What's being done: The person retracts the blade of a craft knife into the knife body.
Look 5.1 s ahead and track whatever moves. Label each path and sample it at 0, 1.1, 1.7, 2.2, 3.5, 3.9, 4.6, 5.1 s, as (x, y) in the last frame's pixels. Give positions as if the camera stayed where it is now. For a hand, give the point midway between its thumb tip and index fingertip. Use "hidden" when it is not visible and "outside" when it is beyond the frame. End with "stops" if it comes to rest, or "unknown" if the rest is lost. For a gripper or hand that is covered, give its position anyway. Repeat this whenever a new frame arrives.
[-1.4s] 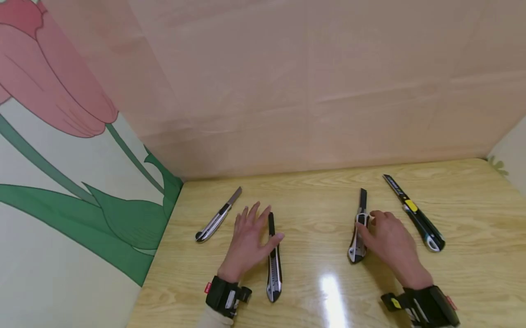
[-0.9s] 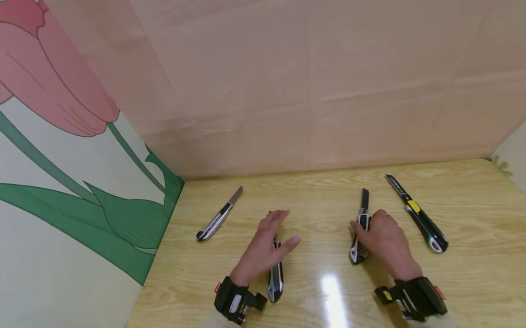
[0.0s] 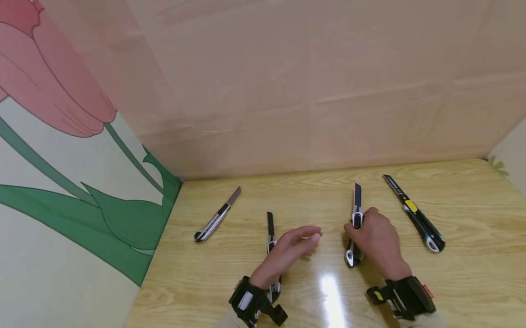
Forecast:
silver and black craft knife: (355, 233) (328, 226) (323, 226) stops
left hand: (332, 231) (337, 224) stops
right hand: (370, 225) (339, 209) (334, 207) stops

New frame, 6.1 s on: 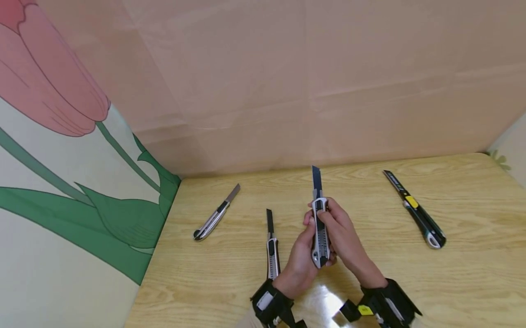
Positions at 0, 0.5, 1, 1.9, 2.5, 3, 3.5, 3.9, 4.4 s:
left hand: (336, 217) (334, 211) (334, 213) (333, 212) (330, 211) (326, 208) stops

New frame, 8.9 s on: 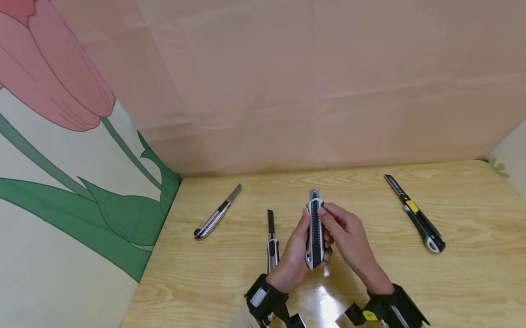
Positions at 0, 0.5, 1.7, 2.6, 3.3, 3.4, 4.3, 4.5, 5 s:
silver and black craft knife: (315, 231) (314, 232) (324, 229) (324, 232) (323, 235) (323, 235) (323, 252) stops
silver and black craft knife: (274, 262) (274, 262) (274, 262) (274, 262) (274, 264) (275, 264) (273, 252) (275, 247) (277, 237)
left hand: (331, 217) (330, 217) (280, 218) (286, 245) (289, 248) (289, 248) (288, 237) (289, 232) (292, 223)
right hand: (330, 212) (329, 211) (340, 209) (340, 211) (336, 214) (336, 214) (310, 221) (301, 226) (295, 220)

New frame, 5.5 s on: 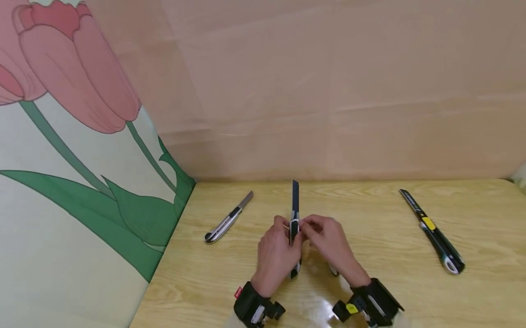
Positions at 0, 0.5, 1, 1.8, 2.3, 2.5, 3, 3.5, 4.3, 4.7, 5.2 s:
silver and black craft knife: (295, 240) (302, 235) (296, 235) (301, 235) (303, 235) (304, 236) stops
left hand: (310, 229) (309, 221) (312, 218) (315, 224) (316, 224) (318, 225) stops
right hand: (312, 223) (319, 213) (315, 211) (315, 215) (309, 213) (310, 214) (312, 216) stops

